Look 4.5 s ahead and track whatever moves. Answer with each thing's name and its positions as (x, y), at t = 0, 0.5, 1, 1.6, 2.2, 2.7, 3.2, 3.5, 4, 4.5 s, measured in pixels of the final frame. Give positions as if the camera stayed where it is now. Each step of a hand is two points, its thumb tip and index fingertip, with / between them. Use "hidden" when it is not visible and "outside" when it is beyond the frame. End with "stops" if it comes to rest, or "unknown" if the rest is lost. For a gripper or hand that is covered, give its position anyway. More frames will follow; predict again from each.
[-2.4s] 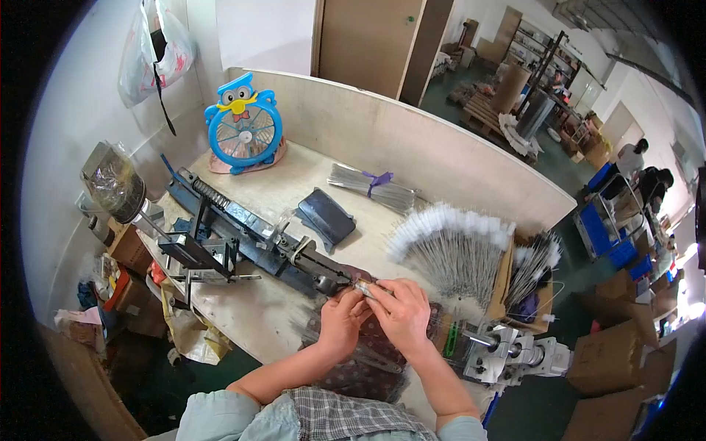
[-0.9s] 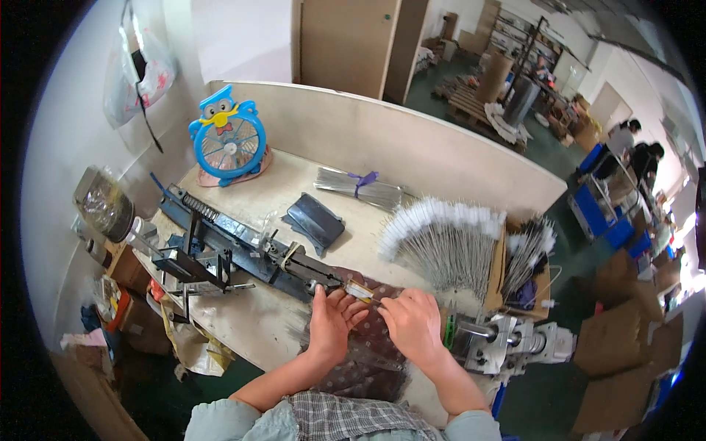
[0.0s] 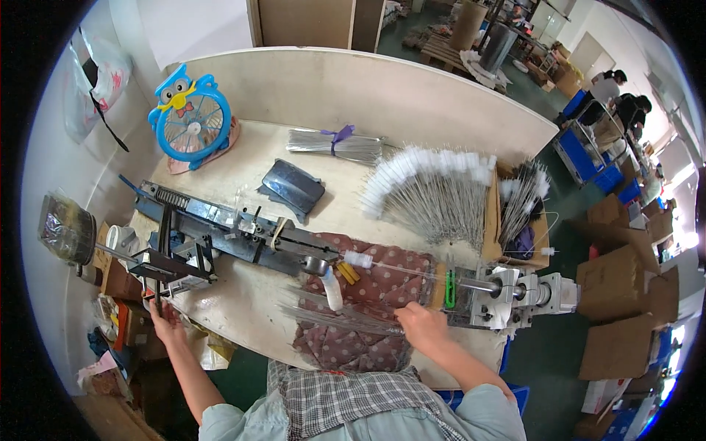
white-wrapped clamp handle: (332, 289) (330, 287) (286, 278) (286, 274) (286, 274) (286, 274) (306, 277) (330, 287) (319, 279) (318, 282)
wire brush with white bristles: hidden hidden hidden (462, 264) (439, 254) (392, 268) (332, 249) (332, 247) (378, 262) (378, 262)
left hand: (148, 301)/(157, 301) (329, 288)/(330, 281) (282, 270)/(310, 289) (416, 268)/(419, 262) (309, 307)/(310, 298) (343, 307)/(343, 299) (290, 253)/(316, 268) (334, 280)/(320, 290) (337, 287)/(327, 279) (214, 275)/(224, 279)
right hand: (401, 320)/(399, 314) (414, 321)/(409, 312) (473, 302)/(470, 293) (464, 263)/(467, 251) (449, 255)/(452, 249) (408, 270)/(410, 264) (334, 253)/(335, 251) (337, 253)/(339, 250) (342, 278)/(346, 267) (347, 285)/(345, 275)

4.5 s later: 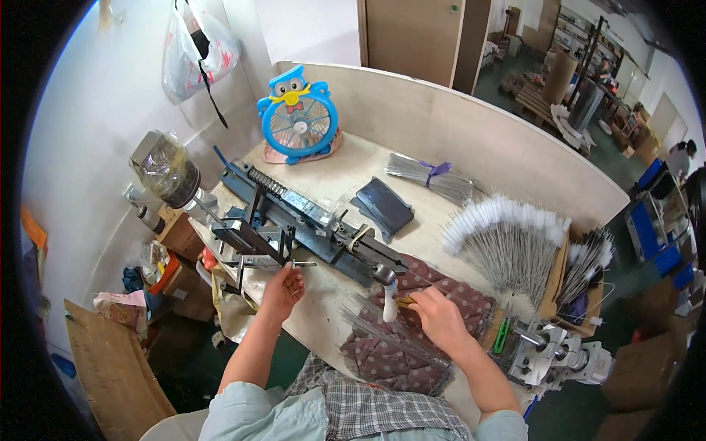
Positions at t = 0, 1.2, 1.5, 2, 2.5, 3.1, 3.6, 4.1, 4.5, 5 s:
yellow brass bristle clip: (406, 301) (457, 306) (428, 270) (423, 283) stops
small white bristle tuft: hidden (436, 285) (421, 276) stops
left hand: (287, 264)/(295, 271) (432, 292)/(436, 296) (414, 282)/(420, 286) (410, 279)/(423, 290) (397, 275)/(415, 280) (420, 285)/(421, 282) (412, 283)/(415, 283) (418, 284)/(420, 281) (417, 283)/(419, 281) (413, 280)/(417, 283)
right hand: (412, 308)/(414, 298) (465, 312)/(467, 300) (436, 277)/(439, 270) (430, 280)/(430, 276) (423, 286)/(433, 269) (435, 298)/(437, 282) (429, 294)/(430, 278) (430, 293)/(433, 279) (430, 294)/(435, 281) (426, 293)/(430, 278)

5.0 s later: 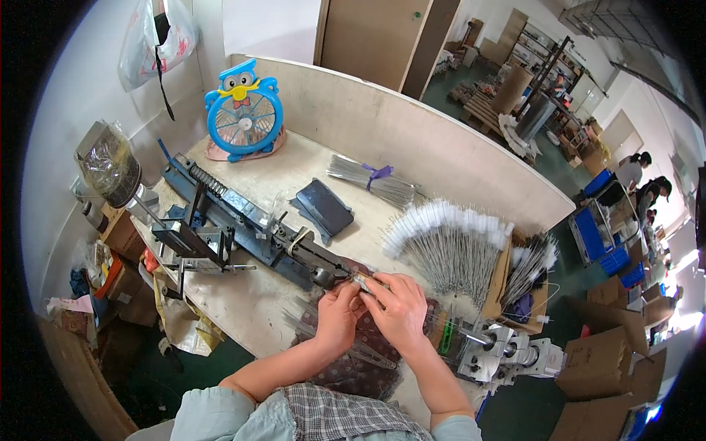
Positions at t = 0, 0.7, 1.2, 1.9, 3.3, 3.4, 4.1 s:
wire brush with white bristles: hidden (385, 294) (390, 298) (399, 304) (407, 305) (407, 306) hidden
wire brush with white bristles: hidden hidden hidden hidden (457, 303) (456, 300) (350, 276)
small white bristle tuft: (362, 282) (370, 284) (370, 284) (370, 284) (371, 295) (370, 295) hidden
left hand: (354, 283)/(359, 286) (330, 274)/(359, 278) (341, 284)/(358, 287) (147, 267)/(157, 271) (429, 319)/(430, 315) (423, 316)/(423, 313) (321, 321)/(323, 315)
right hand: (368, 296)/(372, 281) (385, 302)/(390, 288) (398, 315)/(402, 303) (401, 354)/(403, 353) (462, 313)/(463, 304) (462, 311)/(463, 302) (354, 283)/(356, 279)

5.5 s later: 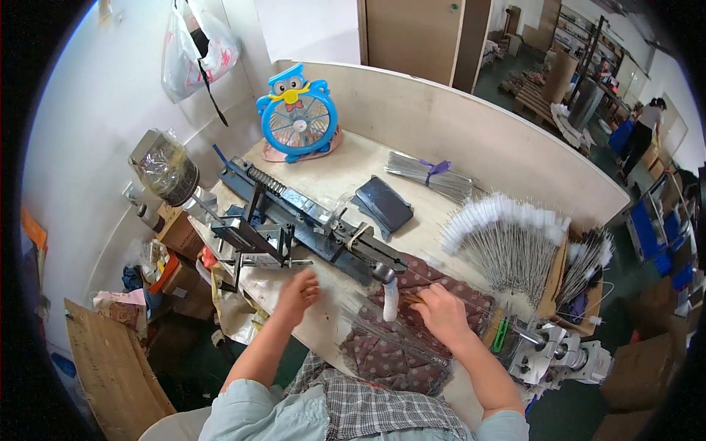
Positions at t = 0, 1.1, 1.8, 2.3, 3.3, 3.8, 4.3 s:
yellow brass bristle clip: (414, 299) (464, 297) (428, 274) (422, 281) stops
small white bristle tuft: hidden (452, 296) (422, 277) (420, 275) (418, 274) (421, 276) (423, 276)
left hand: (310, 271)/(316, 276) (442, 297)/(446, 299) (416, 282)/(421, 288) (397, 271)/(416, 277) (411, 279)/(418, 276) (410, 281)/(415, 283) (415, 280)/(415, 281)
right hand: (415, 306)/(424, 301) (468, 304)/(470, 293) (434, 282)/(436, 276) (419, 286)/(428, 271) (424, 290)/(422, 272) (426, 292)/(432, 273) (429, 291)/(435, 278)

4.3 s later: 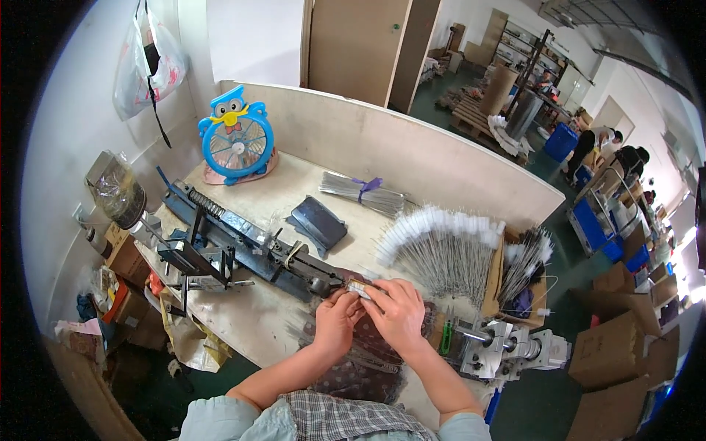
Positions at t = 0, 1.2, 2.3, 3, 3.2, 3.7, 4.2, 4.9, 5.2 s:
white-wrapped clamp handle: (346, 302) (346, 302) (346, 302) (276, 284) (308, 307) stops
wire brush with white bristles: (397, 303) (397, 303) (397, 303) (397, 303) (397, 303) (399, 290) (411, 289) stops
thin folded metal wire: hidden hidden hidden hidden hidden hidden (370, 331) (378, 317) (372, 310)
small white bristle tuft: (357, 288) (368, 290) (368, 290) (368, 290) (368, 290) (366, 284) (374, 274) stops
left hand: (352, 293)/(352, 294) (338, 301)/(349, 299) (248, 315)/(257, 311) (290, 294)/(317, 313) (395, 341)/(400, 336) (431, 309)/(433, 302) (411, 368)/(419, 356) (422, 320)/(425, 322) (374, 324)/(379, 322)
right hand: (367, 302)/(371, 290) (423, 354)/(433, 335) outside (411, 383)/(416, 375) (400, 362)/(402, 359) (400, 363)/(398, 355) (462, 322)/(460, 316) (447, 331)/(445, 322) (393, 314)/(392, 307)

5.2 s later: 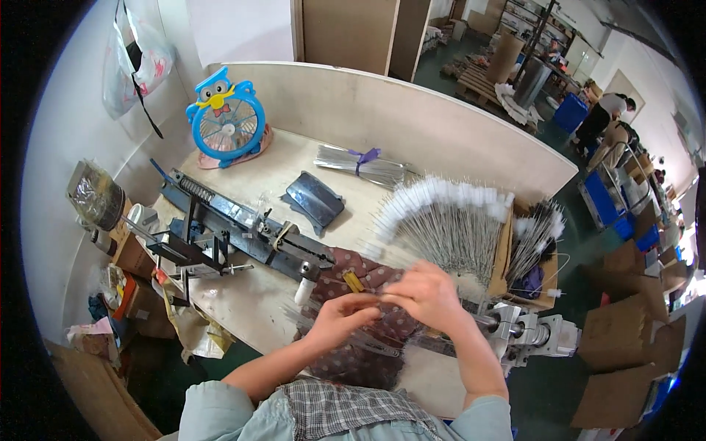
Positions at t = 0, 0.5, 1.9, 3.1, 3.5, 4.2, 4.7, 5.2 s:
yellow brass bristle clip: (353, 282) (353, 282) (352, 299) (374, 263) (362, 277) (355, 273) stops
white-wrapped clamp handle: (303, 291) (347, 303) (330, 299) hidden hidden hidden hidden hidden
thin folded metal wire: (370, 292) (342, 270) (386, 283) hidden hidden hidden hidden hidden
small white bristle tuft: hidden hidden (237, 272) (360, 268) (354, 270) stops
left hand: (372, 308)/(378, 305) (328, 286)/(323, 303) (234, 273)/(241, 278) (356, 276)/(364, 279) (349, 276)/(359, 283) (337, 272)/(351, 272) (353, 277)/(358, 274) (342, 274)/(348, 275)
right hand: (391, 297)/(391, 289) (344, 272)/(346, 266) (361, 307)/(364, 296) (386, 274)/(385, 264) (368, 274)/(370, 269) (354, 280)/(358, 263) (370, 287)/(369, 272) (359, 286)/(359, 268)

